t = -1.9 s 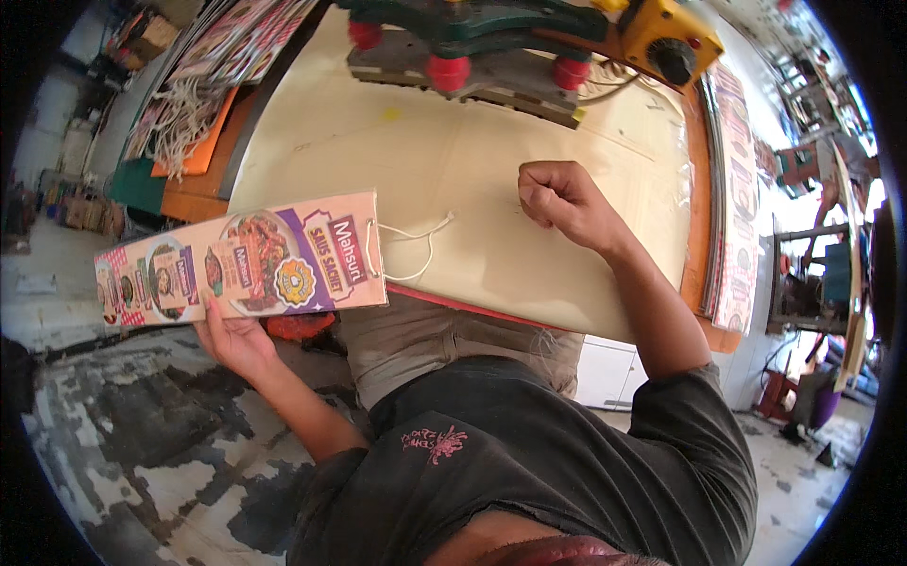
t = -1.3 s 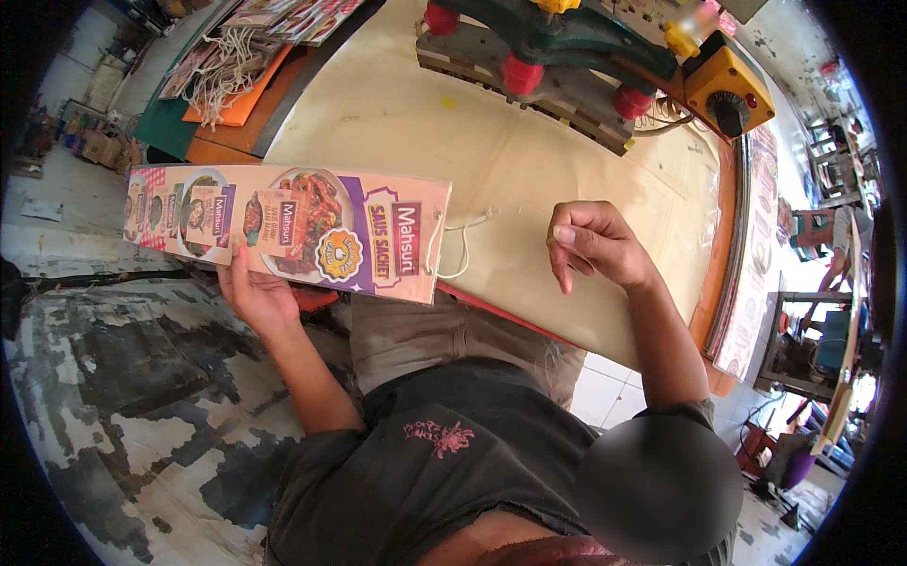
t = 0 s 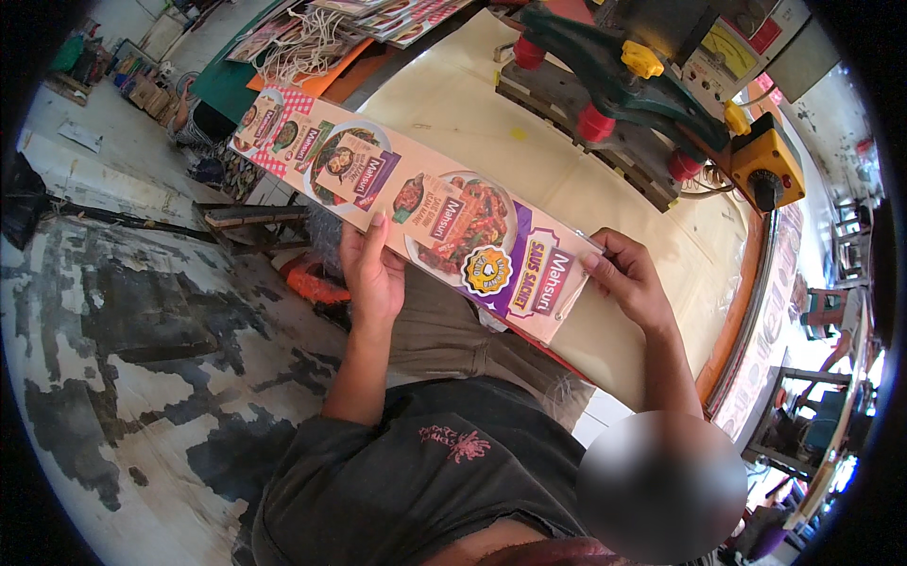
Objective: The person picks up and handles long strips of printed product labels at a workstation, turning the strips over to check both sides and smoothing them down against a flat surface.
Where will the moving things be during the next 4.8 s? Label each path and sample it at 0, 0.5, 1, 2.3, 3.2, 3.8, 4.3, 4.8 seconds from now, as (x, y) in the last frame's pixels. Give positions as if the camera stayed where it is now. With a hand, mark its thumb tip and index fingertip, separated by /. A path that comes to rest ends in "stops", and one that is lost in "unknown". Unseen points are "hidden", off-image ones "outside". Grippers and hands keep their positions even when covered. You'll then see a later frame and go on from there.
long printed Mahsuri label strip: (380, 191) (410, 211) (430, 231) (675, 289) (737, 306) (762, 314) stops
left hand: (376, 217)/(374, 191) (288, 233)/(302, 219) (285, 214)/(299, 197) (397, 233)/(416, 207) (521, 307)/(552, 292) (556, 323)/(546, 338) (562, 331)/(560, 340) (570, 349)/(566, 350)
right hand: (591, 255)/(585, 260) (633, 234)/(624, 240) (654, 296)/(656, 319) (769, 359)/(774, 335) (783, 355)/(804, 346) (807, 357)/(820, 349) (806, 357)/(813, 346) (804, 357)/(810, 347)

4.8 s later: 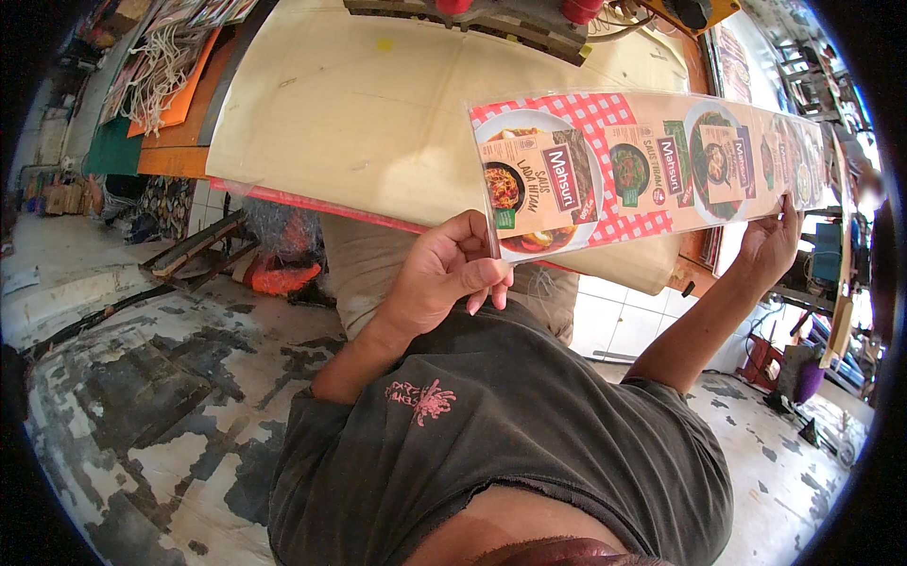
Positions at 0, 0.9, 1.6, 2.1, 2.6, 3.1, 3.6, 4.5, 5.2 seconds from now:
long printed Mahsuri label strip: (730, 163) (738, 183) (757, 247) (768, 262) (768, 215) (752, 156) (738, 129) (753, 127) (753, 127)
thin clear plastic offcut: hidden hidden (530, 359) (290, 261) (401, 218) (394, 206) (397, 184) (379, 178) hidden
left hand: (498, 257)/(498, 257) (520, 316)/(532, 312) (486, 395)/(482, 381) (329, 314)/(323, 290) (393, 221)/(375, 215) (394, 209)/(381, 204) (403, 200)/(393, 196) (375, 183)/(374, 177) (202, 86)/(190, 68)
right hand: (790, 200)/(794, 189) (799, 208)/(796, 193) (814, 233)/(813, 211) (819, 251)/(817, 235) (819, 161)/(818, 151) (776, 101)/(782, 103) (736, 91)/(747, 89) (519, 161)/(521, 150) (384, 116)/(410, 110)

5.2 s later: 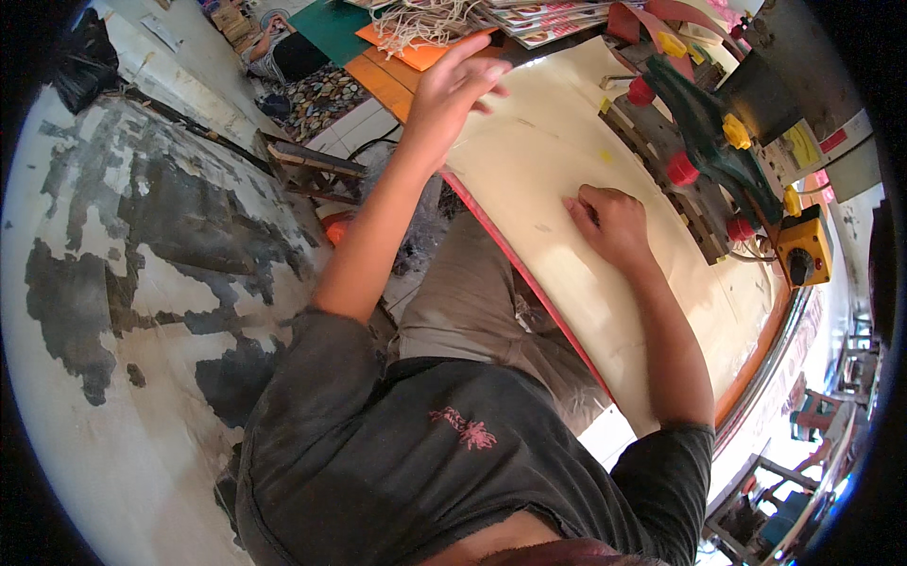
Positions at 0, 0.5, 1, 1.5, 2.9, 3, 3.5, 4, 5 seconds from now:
long printed Mahsuri label strip: hidden hidden hidden hidden hidden hidden outside (478, 6) (574, 88)
left hand: (498, 73)/(485, 45) (523, 10)/(519, 3) (506, 11)/(492, 1) (479, 9)/(479, 1) outside outside outside outside (550, 244)/(556, 216)
right hand: (575, 204)/(592, 214) (580, 200)/(596, 211) (578, 202)/(594, 212) (574, 203)/(590, 211) (574, 202)/(587, 211) (574, 202)/(586, 211) (576, 200)/(593, 210) (579, 198)/(597, 210) (593, 185)/(581, 160)

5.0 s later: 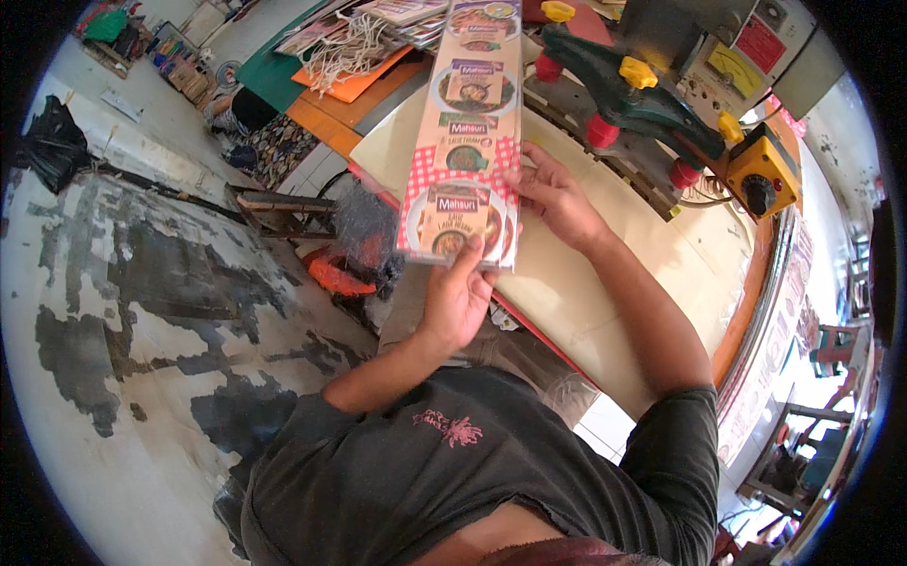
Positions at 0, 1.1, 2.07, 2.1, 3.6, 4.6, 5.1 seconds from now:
long printed Mahsuri label strip: (476, 82) (403, 116) (368, 135) (366, 136) (360, 156) (516, 220) (543, 251)
long printed Mahsuri label strip: hidden hidden (473, 161) (475, 163) (570, 269) (639, 278) (639, 278)
left hand: (482, 238)/(487, 210) (368, 167)/(375, 155) (342, 170)/(349, 173) (337, 171)/(345, 173) (361, 194)/(330, 166) (318, 185)/(334, 168) (300, 191)/(308, 186)
right hand: (515, 171)/(504, 150) (490, 249)/(457, 196) (485, 224)/(477, 209) (487, 225)/(480, 210) (623, 276)/(632, 257) (698, 330)/(693, 313) (731, 330)/(720, 318)

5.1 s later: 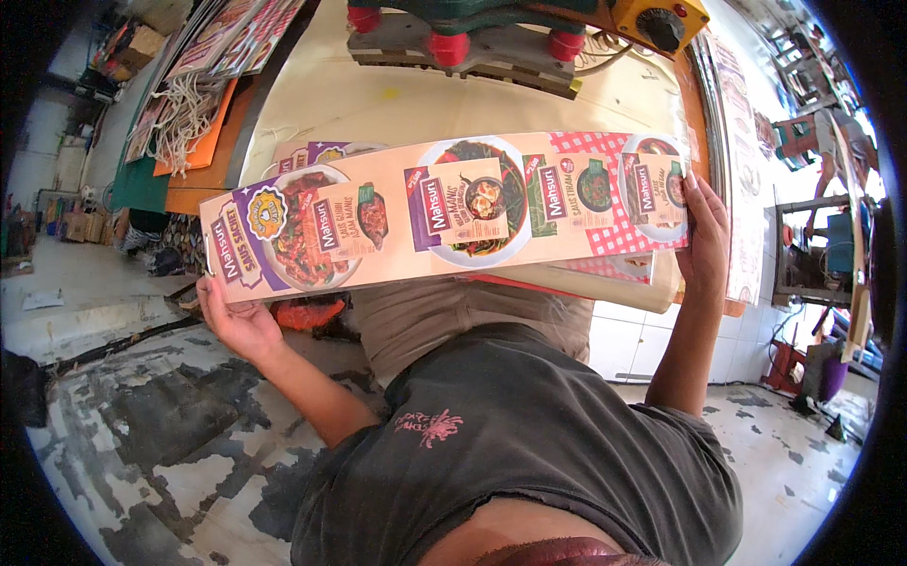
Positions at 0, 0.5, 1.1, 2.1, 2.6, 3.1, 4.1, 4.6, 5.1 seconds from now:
long printed Mahsuri label strip: (446, 207) (414, 227) (359, 264) (479, 204) (490, 214) stops
left hand: (209, 286)/(213, 276) (185, 361)/(176, 302) (185, 316)/(164, 288) (380, 374)/(399, 348) (395, 365)/(412, 343) (407, 356)/(414, 345) (394, 374)/(414, 350) (399, 367)/(414, 351) (390, 372)/(411, 350)
right hand: (694, 177)/(675, 170) (664, 156)/(649, 161) (592, 126)/(578, 134) (554, 132)/(539, 102) (557, 144)/(543, 110) stops

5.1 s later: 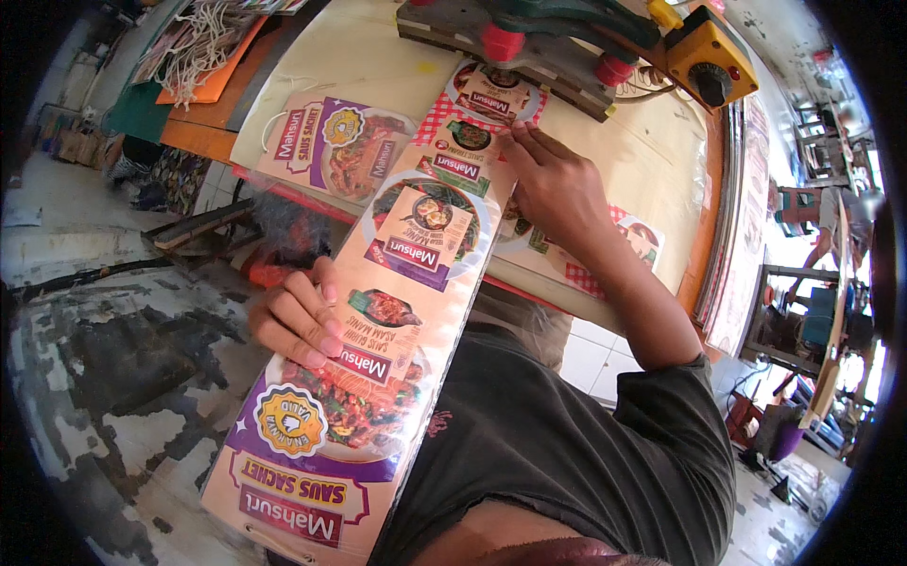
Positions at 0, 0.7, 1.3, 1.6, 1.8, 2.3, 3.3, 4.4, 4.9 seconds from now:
left hand: (294, 378)/(317, 360) (296, 372)/(313, 357) (312, 362)/(312, 354) (301, 364)/(314, 348) (302, 368)/(315, 349) (300, 368)/(315, 348) (316, 357)/(315, 349) stops

